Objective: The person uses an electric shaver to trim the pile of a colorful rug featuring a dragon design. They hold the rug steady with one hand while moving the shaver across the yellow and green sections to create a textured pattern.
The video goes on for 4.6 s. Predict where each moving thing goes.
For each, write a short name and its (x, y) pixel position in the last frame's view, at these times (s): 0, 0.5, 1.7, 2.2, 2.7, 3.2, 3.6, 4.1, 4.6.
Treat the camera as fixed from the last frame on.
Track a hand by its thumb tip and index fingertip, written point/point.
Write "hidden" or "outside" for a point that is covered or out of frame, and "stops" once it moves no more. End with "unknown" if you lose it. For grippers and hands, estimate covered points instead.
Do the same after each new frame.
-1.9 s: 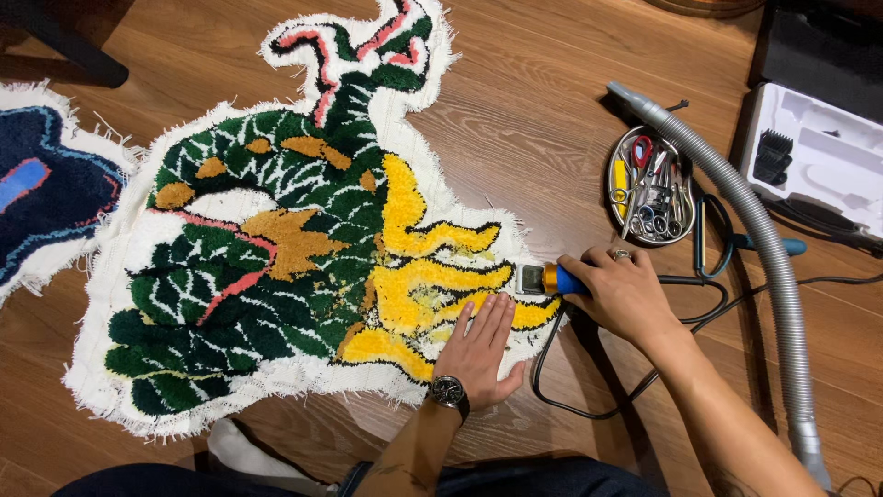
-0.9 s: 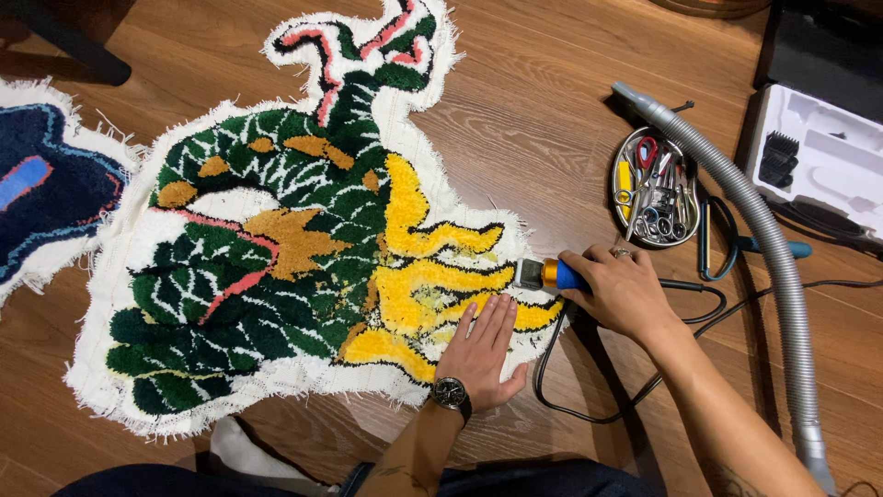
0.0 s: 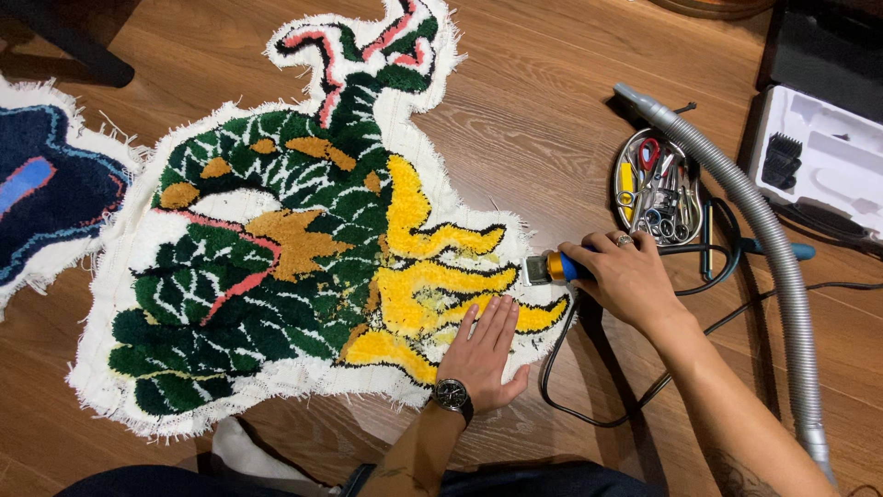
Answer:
right hand: (572, 279)/(562, 247) (570, 274)/(559, 245) (571, 272)/(560, 242) (565, 262)/(553, 234) (564, 265)/(550, 236) (568, 264)/(554, 234) (570, 262)/(555, 237) (566, 265)/(551, 239) (566, 268)/(552, 245)

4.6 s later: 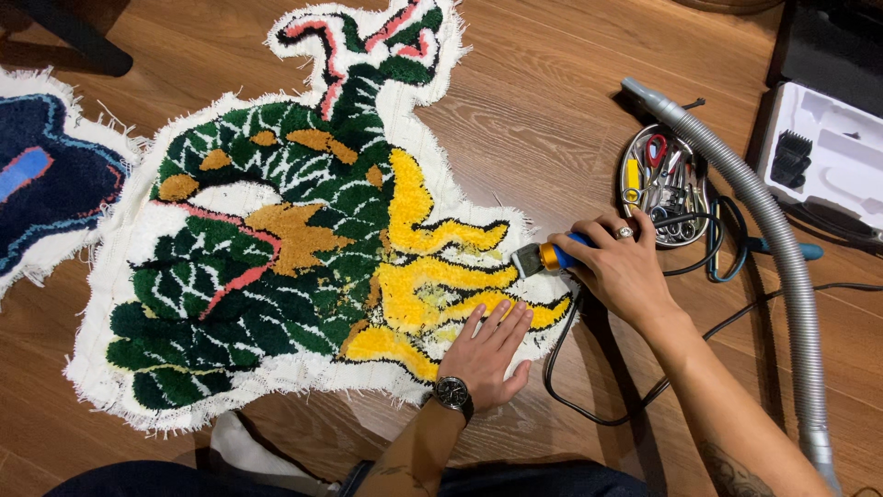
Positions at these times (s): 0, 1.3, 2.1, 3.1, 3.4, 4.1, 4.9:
blue and gold corded electric shaver: (559, 254) (562, 262) (554, 274) (555, 278) (552, 281) (553, 281) (543, 277)
right hand: (569, 263)/(555, 240) (576, 279)/(557, 249) (563, 290)/(550, 258) (561, 291)/(555, 263) (560, 302)/(551, 268) (562, 302)/(553, 269) (559, 295)/(540, 266)

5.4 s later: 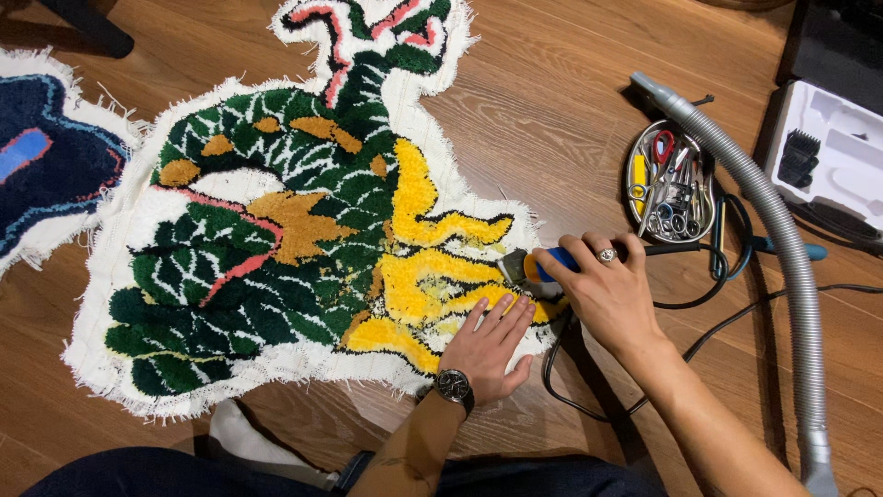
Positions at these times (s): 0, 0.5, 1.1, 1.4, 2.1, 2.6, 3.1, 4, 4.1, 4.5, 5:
blue and gold corded electric shaver: (544, 265) (540, 268) (569, 263) (591, 267) (583, 244) (567, 236) (561, 236) (547, 233) (545, 234) (541, 236) (536, 238)
left hand: (531, 357)/(535, 307) (531, 358)/(535, 307) (529, 355)/(533, 309) (512, 296)/(498, 266) (510, 357)/(495, 299) (500, 364)/(490, 307) stops
right hand: (563, 271)/(542, 256) (559, 270)/(534, 259) (585, 283)/(571, 253) (603, 290)/(595, 254) (583, 262)/(574, 225) (581, 237)/(544, 218) (568, 235)/(542, 223) (560, 241)/(537, 232) (557, 239)/(534, 233) (555, 241)/(527, 235) (550, 240)/(528, 242)

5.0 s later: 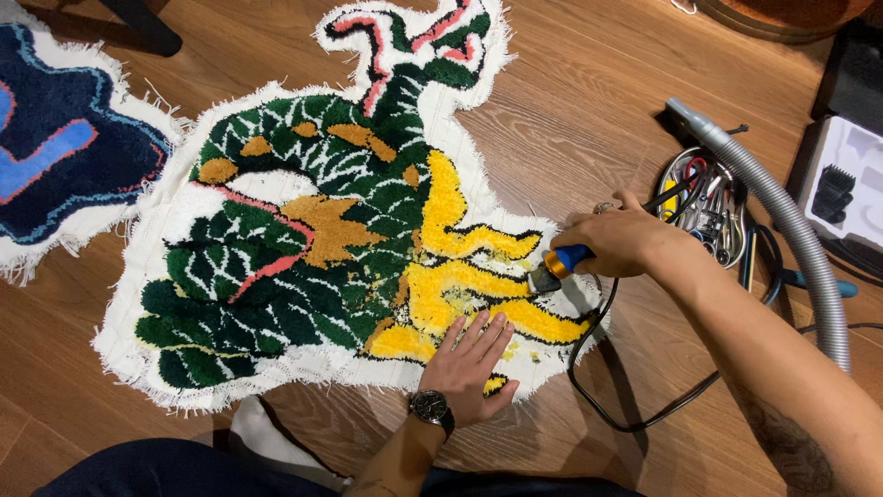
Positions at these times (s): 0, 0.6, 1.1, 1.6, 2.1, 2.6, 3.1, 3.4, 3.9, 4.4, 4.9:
blue and gold corded electric shaver: (564, 260) (572, 257) (564, 261) (553, 263) (546, 263) (542, 262) (537, 262) (533, 262) (536, 244) (604, 233) (592, 222)
right hand: (579, 263)/(556, 263) (584, 268)/(564, 259) (575, 272)/(551, 263) (563, 274)/(540, 261) (556, 276)/(538, 263) (547, 276)/(531, 263) (542, 276)/(525, 259) (536, 275)/(522, 257) (541, 261)/(527, 233) (605, 255)/(611, 223) (600, 232)/(591, 205)

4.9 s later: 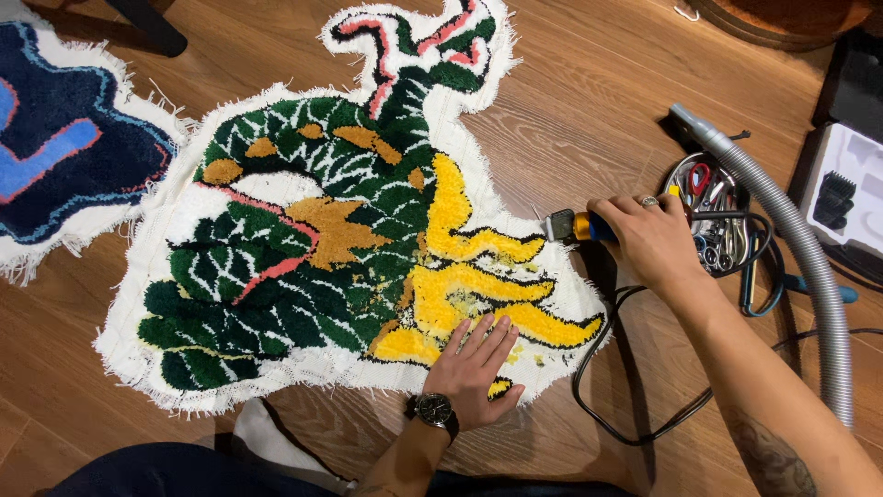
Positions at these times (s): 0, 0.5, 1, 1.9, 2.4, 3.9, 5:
blue and gold corded electric shaver: (593, 226) (589, 227) (597, 232) (586, 232) (581, 227) (570, 218) (570, 212)
right hand: (601, 237)/(593, 209) (594, 241)/(584, 208) (603, 246)/(592, 220) (594, 247)/(574, 219) (593, 242)/(569, 210) (582, 226)/(553, 200) (583, 224)/(556, 193)

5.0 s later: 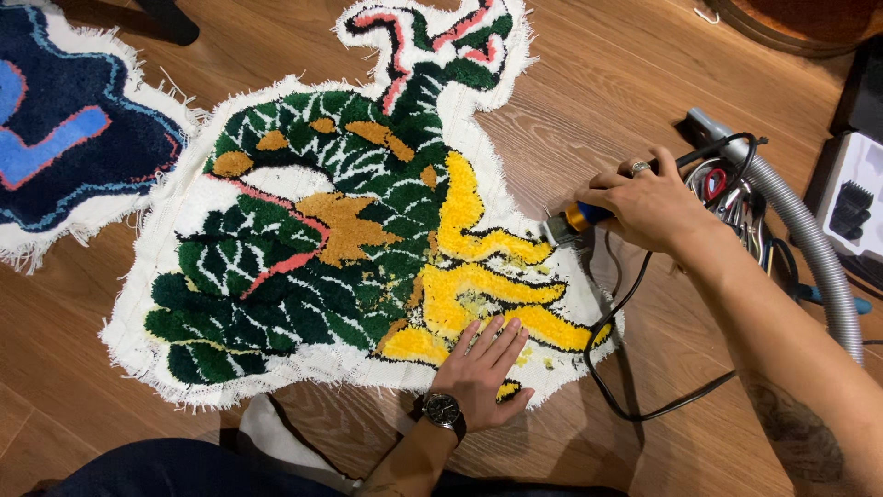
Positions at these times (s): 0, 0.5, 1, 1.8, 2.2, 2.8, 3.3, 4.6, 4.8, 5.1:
blue and gold corded electric shaver: (585, 214) (582, 222) (577, 229) (571, 231) (583, 226) (573, 233) (568, 232) stops
right hand: (597, 226)/(571, 195) (596, 232)/(564, 205) (594, 237)/(559, 210) (578, 243)/(557, 217) (591, 241)/(574, 216) (583, 248)/(562, 226) (574, 244)/(559, 223) (580, 247)/(560, 224) (577, 247)/(557, 224) (573, 245)/(557, 222)

